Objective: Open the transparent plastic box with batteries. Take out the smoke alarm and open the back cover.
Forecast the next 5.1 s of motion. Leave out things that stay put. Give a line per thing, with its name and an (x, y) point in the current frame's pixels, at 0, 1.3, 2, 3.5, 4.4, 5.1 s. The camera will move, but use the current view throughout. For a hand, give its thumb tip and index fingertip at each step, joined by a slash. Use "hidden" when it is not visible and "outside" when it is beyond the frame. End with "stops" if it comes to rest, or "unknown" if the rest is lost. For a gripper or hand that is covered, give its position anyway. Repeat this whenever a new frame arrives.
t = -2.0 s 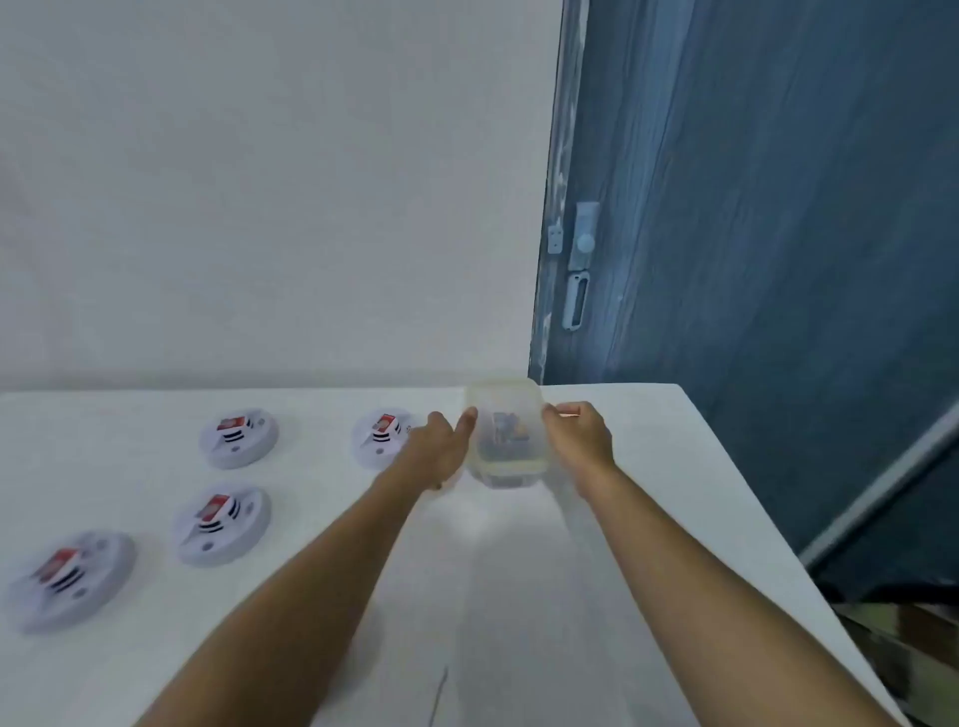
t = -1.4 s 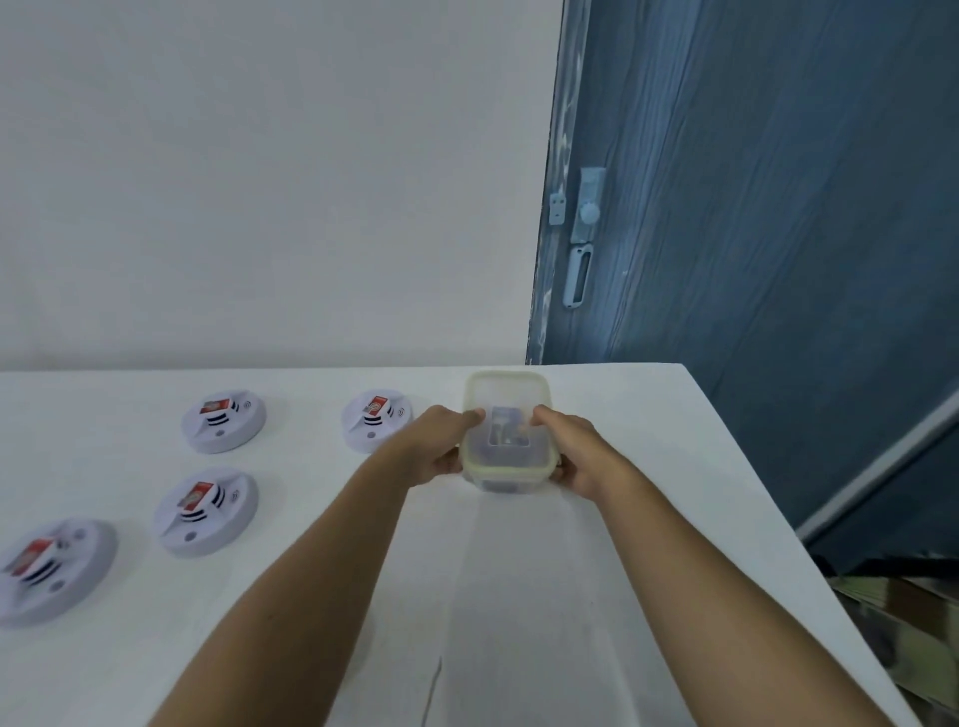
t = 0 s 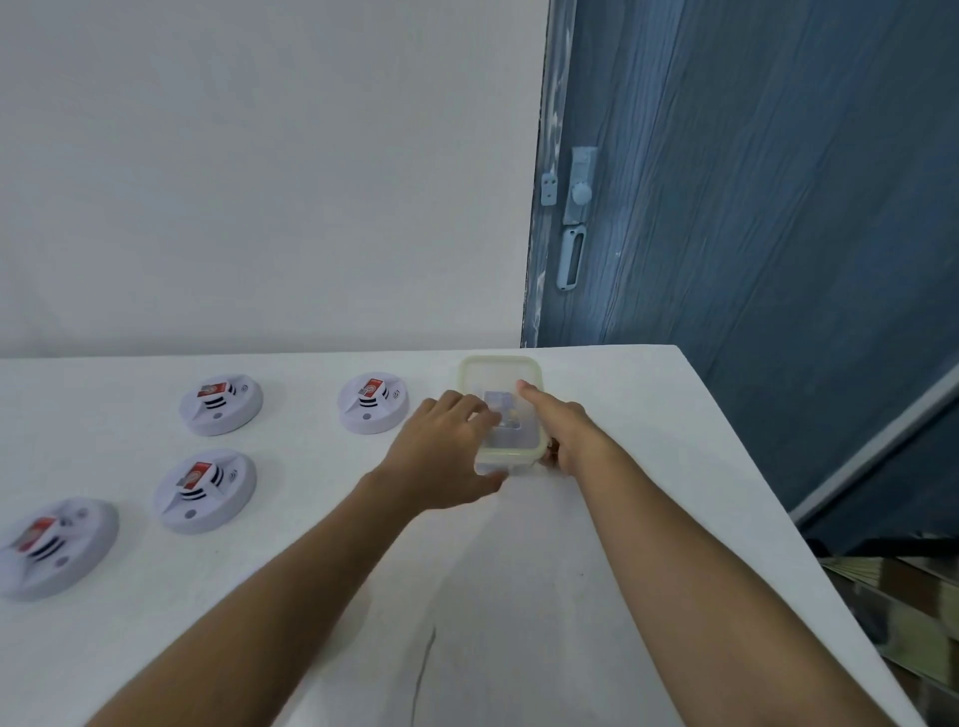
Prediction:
clear plastic lid with green rim: (502, 408) (503, 404) (503, 407) (503, 396) (499, 581) (515, 605)
left hand: (499, 476)/(487, 430) (494, 419)/(477, 437) (506, 341)/(495, 372) (459, 361)/(444, 365) (457, 524)/(415, 500) (468, 554)/(442, 517)
right hand: (517, 381)/(520, 412) (511, 384)/(513, 414) (517, 378)/(534, 402) (546, 378)/(543, 379) (534, 518)/(544, 480) (543, 535)/(557, 501)

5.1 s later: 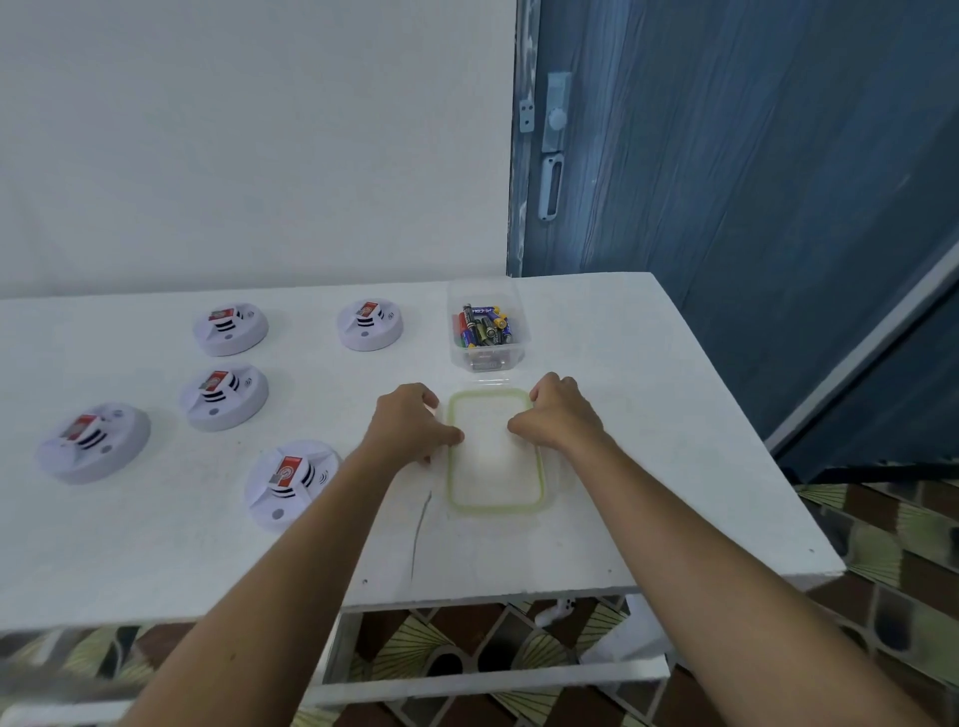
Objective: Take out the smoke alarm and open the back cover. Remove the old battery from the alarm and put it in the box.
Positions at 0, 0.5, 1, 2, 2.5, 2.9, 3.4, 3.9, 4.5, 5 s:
white round smoke alarm: (291, 483) (291, 483) (304, 469) (404, 366) (414, 362) (420, 363) (439, 353) (443, 365) (444, 370) (452, 375)
white alarm back cover plate: hidden hidden hidden (407, 365) (416, 364) (412, 364) (361, 370) (349, 430) (333, 441) (333, 441)
black AA battery: hidden hidden hidden hidden hidden hidden (435, 365) (438, 375) (434, 382) (443, 388)
black AA battery: hidden hidden hidden hidden hidden hidden (425, 371) (427, 381) (423, 388) (432, 393)
left hand: (458, 437)/(435, 410) (434, 433)/(421, 419) (339, 493)/(317, 427) (363, 339)/(358, 336) (430, 374)/(397, 328) (423, 367)/(394, 340) (362, 362)/(350, 360) (369, 436)/(336, 405) (434, 396)/(418, 364) (449, 403)/(425, 373)
right hand: (523, 423)/(537, 398) (418, 399)/(420, 395) (361, 412)/(349, 409) (425, 328)/(379, 332) (433, 311)/(405, 321) (425, 314)/(408, 318) (456, 309)/(438, 313) (459, 326)/(436, 329) (460, 333)/(432, 333) (462, 335)/(441, 333)

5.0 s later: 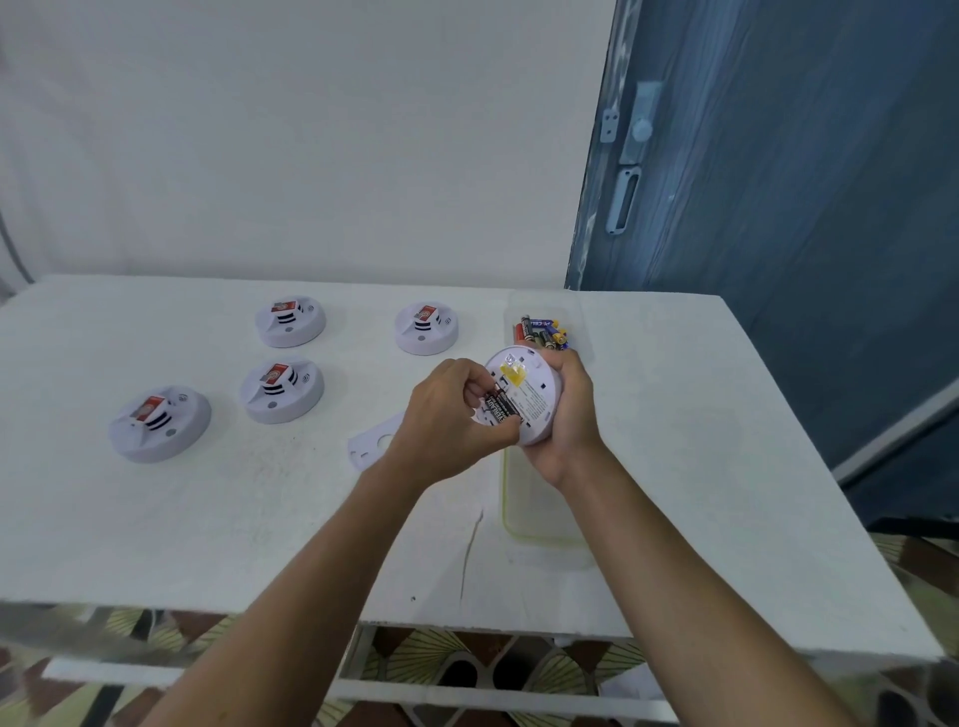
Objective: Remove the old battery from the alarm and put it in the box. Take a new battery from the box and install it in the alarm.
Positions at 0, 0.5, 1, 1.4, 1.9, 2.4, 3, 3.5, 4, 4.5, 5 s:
white round smoke alarm: (518, 394) (531, 399) (549, 394) (618, 389) (632, 399) (620, 395) (615, 399) (622, 385) (626, 390) (647, 369) (654, 356)
black AA battery: (503, 405) (516, 408) (527, 396) (533, 409) (548, 417) hidden hidden (549, 479) stops
black AA battery: (494, 411) (507, 415) (555, 405) (592, 398) (605, 408) (593, 405) (602, 410) (595, 404) (539, 453) (536, 440) (536, 440)
left hand: (512, 423)/(489, 389) (531, 431)/(504, 395) (544, 407)/(518, 391) (536, 419)/(552, 390) (546, 416)/(555, 407) (603, 424)/(587, 369) (598, 421)/(580, 422) (587, 415)/(582, 394) (538, 452)/(548, 446) (550, 343)/(559, 351) (563, 350)/(560, 342)
right hand: (532, 354)/(507, 349) (548, 359)/(523, 353) (567, 357)/(540, 354) (644, 359)/(625, 353) (660, 366)/(636, 362) (647, 360)/(624, 353) (634, 362)/(611, 358) (645, 353)/(636, 340) (653, 356)/(634, 346) (679, 339)/(656, 340) (687, 327)/(661, 324)

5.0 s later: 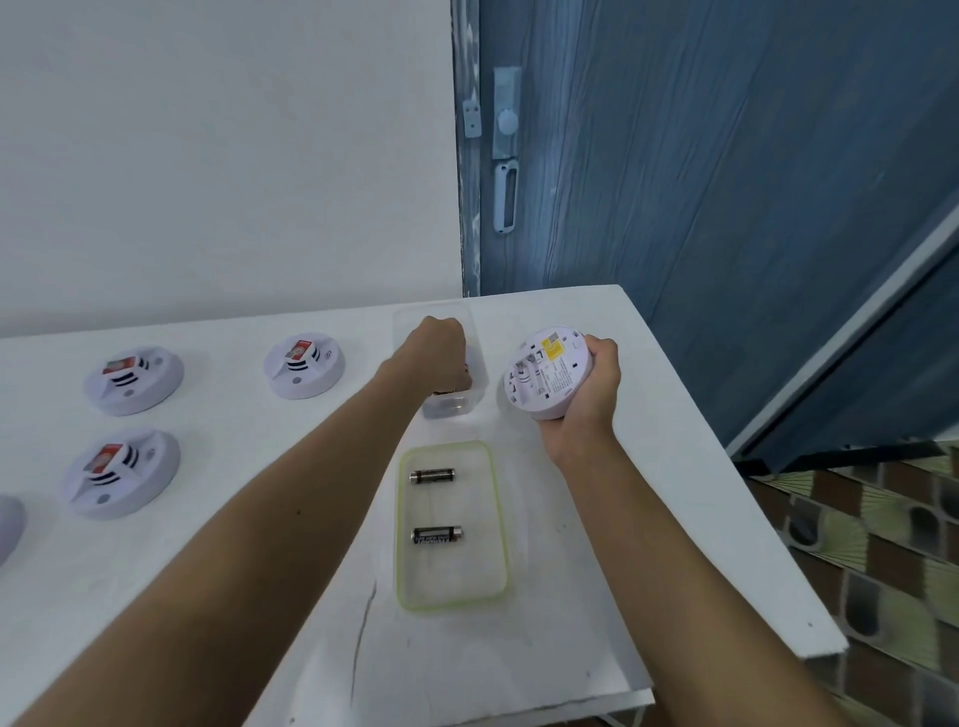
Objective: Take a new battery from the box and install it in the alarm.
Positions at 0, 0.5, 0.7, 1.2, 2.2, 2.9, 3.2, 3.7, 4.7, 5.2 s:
white round smoke alarm: (547, 372) (549, 371) (545, 374) (536, 387) (513, 401) (542, 364) (537, 360) (532, 373) (500, 397) (470, 399)
black AA battery: hidden (448, 327) (473, 345) (508, 386) (498, 415) (529, 371) (523, 366) (517, 378) (484, 404) (453, 409)
black AA battery: hidden hidden hidden hidden hidden hidden hidden (437, 325) (468, 423) (439, 420)
left hand: (457, 373)/(450, 366) (453, 338)/(468, 329) (467, 336)/(496, 321) (506, 380)/(514, 364) (487, 400)/(486, 384) (452, 372)/(436, 358) (444, 363)/(438, 354) (424, 318)/(430, 302) (471, 446)/(465, 442) (449, 446)/(391, 445)
right hand: (575, 338)/(550, 337) (581, 341)/(553, 337) (580, 345)/(544, 336) (566, 356)/(521, 347) (543, 363)/(502, 365) (566, 328)/(543, 325) (558, 324)/(535, 321) (559, 335)/(539, 340) (529, 354)/(495, 363) (497, 360)/(463, 362)

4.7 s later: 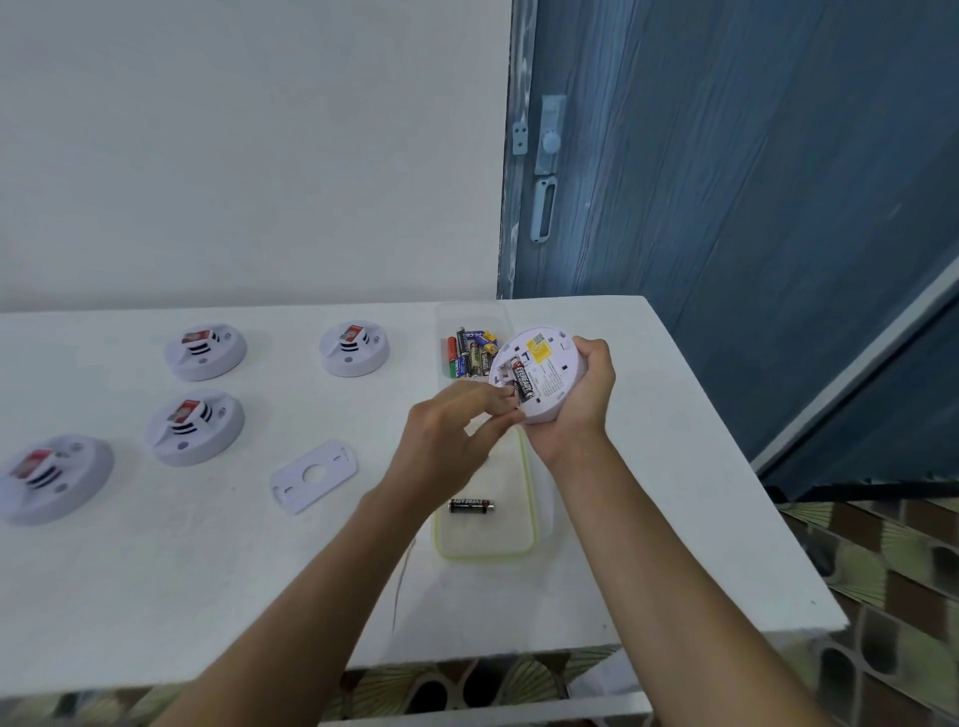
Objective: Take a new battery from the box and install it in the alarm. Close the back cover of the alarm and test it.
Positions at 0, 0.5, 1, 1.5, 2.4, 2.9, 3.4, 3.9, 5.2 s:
white round smoke alarm: (536, 375) (511, 373) (454, 388) (422, 403) (395, 398) (396, 395) (398, 394) (399, 398) (383, 376)
white alarm back cover plate: (313, 475) (313, 475) (315, 471) (317, 468) (371, 399) (378, 397) (375, 394) (384, 398) hidden
black AA battery: (521, 381) (496, 381) (438, 397) (407, 411) hidden hidden hidden hidden hidden
black AA battery: (509, 393) (484, 388) (429, 404) (398, 418) hidden hidden hidden hidden hidden
left hand: (511, 413)/(506, 409) (490, 412)/(443, 406) (414, 412)/(406, 446) (338, 477)/(311, 442) (400, 400)/(366, 361) (410, 394)/(372, 361) (402, 394)/(377, 352) (412, 408)/(386, 354) (354, 389)/(363, 370)
right hand: (564, 339)/(535, 345) (537, 341)/(507, 341) (477, 349)/(450, 348) (447, 366)/(419, 359) (420, 356)/(373, 361) (425, 353)/(373, 362) (423, 351)/(370, 359) (428, 355)/(375, 366) (423, 340)/(388, 358)

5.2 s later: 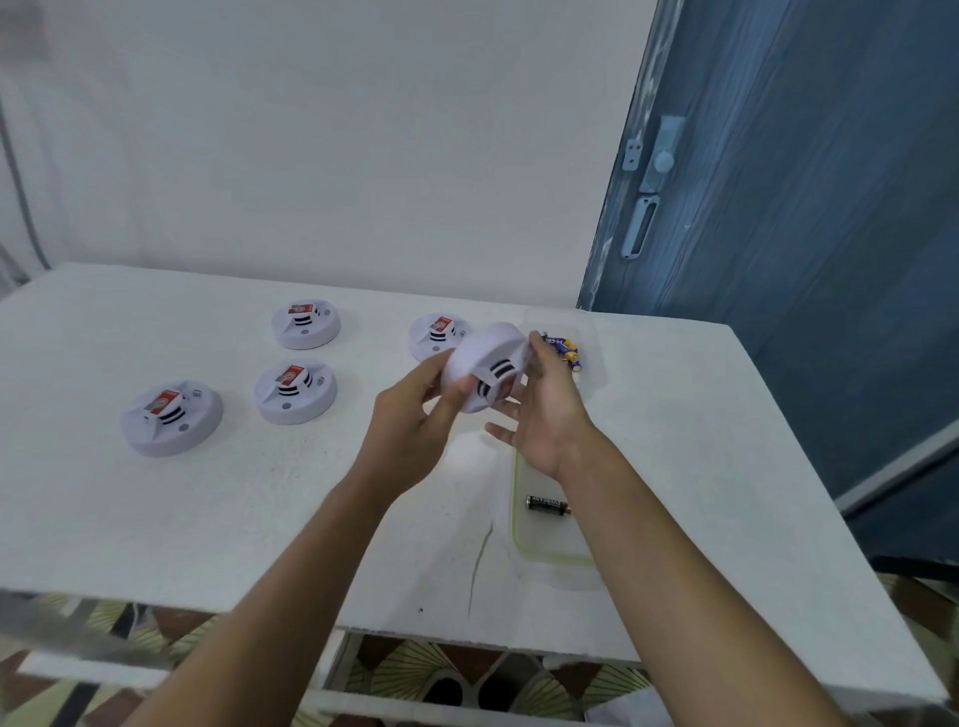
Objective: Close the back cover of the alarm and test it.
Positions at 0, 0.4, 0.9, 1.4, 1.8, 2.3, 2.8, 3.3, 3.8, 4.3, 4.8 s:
white round smoke alarm: (487, 367) (472, 370) (471, 374) (502, 374) (507, 381) (509, 378) (502, 359) (474, 366) stops
left hand: (467, 375)/(472, 358) (432, 347)/(452, 356) (446, 365)/(441, 340) (488, 405)/(493, 379) (514, 388)/(488, 338) (520, 398)/(494, 339) (490, 385)/(482, 347) (433, 352)/(449, 347) (485, 402)/(458, 332) stops
right hand: (527, 338)/(488, 351) (505, 347)/(482, 352) (504, 351)/(483, 352) (546, 336)/(500, 338) (554, 340)/(508, 331) (553, 342)/(510, 331) (539, 327)/(504, 340) (509, 340)/(482, 340) (506, 343)/(485, 335) (511, 353)/(491, 343) (513, 353)/(492, 344)

